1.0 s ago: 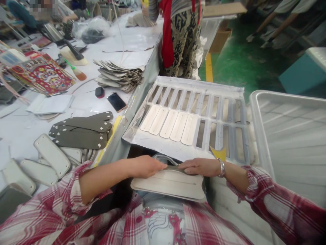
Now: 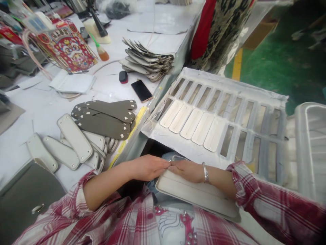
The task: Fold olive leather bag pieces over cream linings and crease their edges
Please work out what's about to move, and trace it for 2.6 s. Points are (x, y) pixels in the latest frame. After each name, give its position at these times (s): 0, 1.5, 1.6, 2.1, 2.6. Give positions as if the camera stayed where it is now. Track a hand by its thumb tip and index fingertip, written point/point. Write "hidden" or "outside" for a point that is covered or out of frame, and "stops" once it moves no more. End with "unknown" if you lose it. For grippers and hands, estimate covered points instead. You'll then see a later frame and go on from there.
left hand: (165, 171)/(172, 168) (223, 223)/(216, 222) (226, 224)/(218, 219) (226, 216)/(220, 214) (220, 209)/(215, 206)
right hand: (168, 167)/(165, 168) (241, 233)/(238, 235) (239, 230)/(237, 234) (236, 223)/(235, 240) (227, 216)/(217, 224)

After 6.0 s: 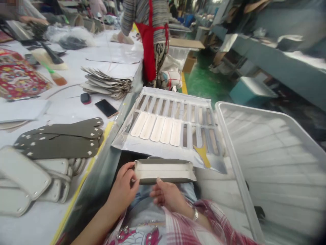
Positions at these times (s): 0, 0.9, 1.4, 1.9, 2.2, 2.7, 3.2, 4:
olive leather bag body with cream lining: (164, 171) (177, 175) (177, 178) (173, 174) (177, 175) (170, 175) (170, 178) (175, 176)
yellow plastic creasing tool: (203, 155) (204, 153) (211, 154) (222, 154) (204, 175) (201, 166) (200, 171) (207, 169)
left hand: (136, 178)/(136, 180) (187, 185)/(187, 162) (195, 167)/(194, 165) (180, 166)/(180, 162) (202, 159)/(202, 168) (188, 149)/(195, 169) (193, 160)/(188, 171) (196, 158)/(191, 165)
right hand: (157, 175)/(154, 188) (206, 157)/(208, 154) unknown

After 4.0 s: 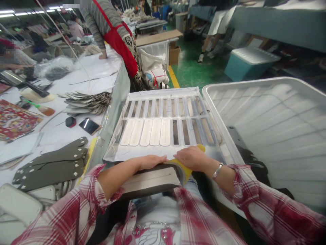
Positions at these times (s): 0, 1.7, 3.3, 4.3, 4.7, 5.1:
olive leather bag body with cream lining: (150, 181) (144, 180) (138, 180) stops
yellow plastic creasing tool: (187, 165) hidden (171, 189) (179, 154) (173, 147) (166, 145)
left hand: (168, 156)/(170, 164) (174, 185)/(175, 160) (164, 190)/(164, 163) (169, 193)/(167, 166) (167, 194)/(167, 166) (166, 200)/(166, 170)

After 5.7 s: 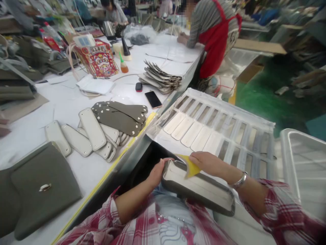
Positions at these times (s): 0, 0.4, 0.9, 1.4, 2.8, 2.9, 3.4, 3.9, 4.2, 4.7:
olive leather bag body with cream lining: (198, 186) (196, 185) (199, 188) (198, 185) (192, 185) (193, 184) (193, 183) (196, 183) (201, 187) (202, 191)
yellow plastic creasing tool: (192, 165) (174, 153) (175, 155) (177, 157) (209, 203) (214, 211) (206, 204) (206, 202) (204, 203) (198, 216)
left hand: (163, 158)/(174, 160) (151, 154)/(172, 159) (159, 163)/(165, 169) (161, 164)/(166, 169) (171, 163)/(175, 162) (171, 164)/(175, 162) (170, 166)/(176, 163) (172, 165)/(178, 165) (174, 167)/(179, 165) (170, 169)/(174, 162)
right hand: (189, 157)/(192, 162) (161, 150)/(169, 151) (162, 155)/(168, 154) (164, 155)/(170, 155) unknown

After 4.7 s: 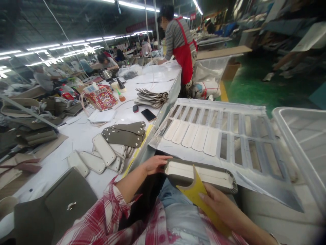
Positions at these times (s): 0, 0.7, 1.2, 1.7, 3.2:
yellow plastic creasing tool: (200, 195) (192, 195) (177, 194) (165, 187) (173, 183)
left hand: (169, 163)/(173, 158) (169, 163)/(174, 158) (161, 155)/(171, 156) (158, 155)/(170, 156) (181, 160)/(178, 160)
right hand: (199, 192)/(195, 189) (194, 195)/(198, 201) (177, 192)/(177, 194) (165, 181)/(166, 190) (173, 180)/(176, 187)

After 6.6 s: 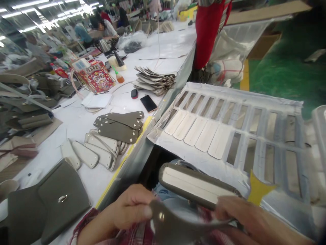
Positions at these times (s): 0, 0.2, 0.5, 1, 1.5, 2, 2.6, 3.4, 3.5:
studded olive base panel with cream backing: (196, 228) (208, 194) (200, 185) (200, 182) (206, 183) (211, 188) (218, 194) (221, 191) (222, 189)
left hand: (155, 208)/(161, 220) (162, 176)/(161, 186) (163, 172)/(157, 181) (164, 172)/(157, 181) (164, 177)/(157, 184) (164, 178)/(157, 182) (169, 179)/(160, 183) (236, 226)/(238, 188) (235, 224)/(238, 190)
right hand: (228, 226)/(223, 218) (237, 211)/(233, 197) (228, 197)/(227, 191) (237, 200)/(244, 209) (247, 201)/(254, 214) (248, 203)/(252, 214) (247, 202)/(252, 216) (247, 203)/(256, 217) (247, 202)/(257, 217)

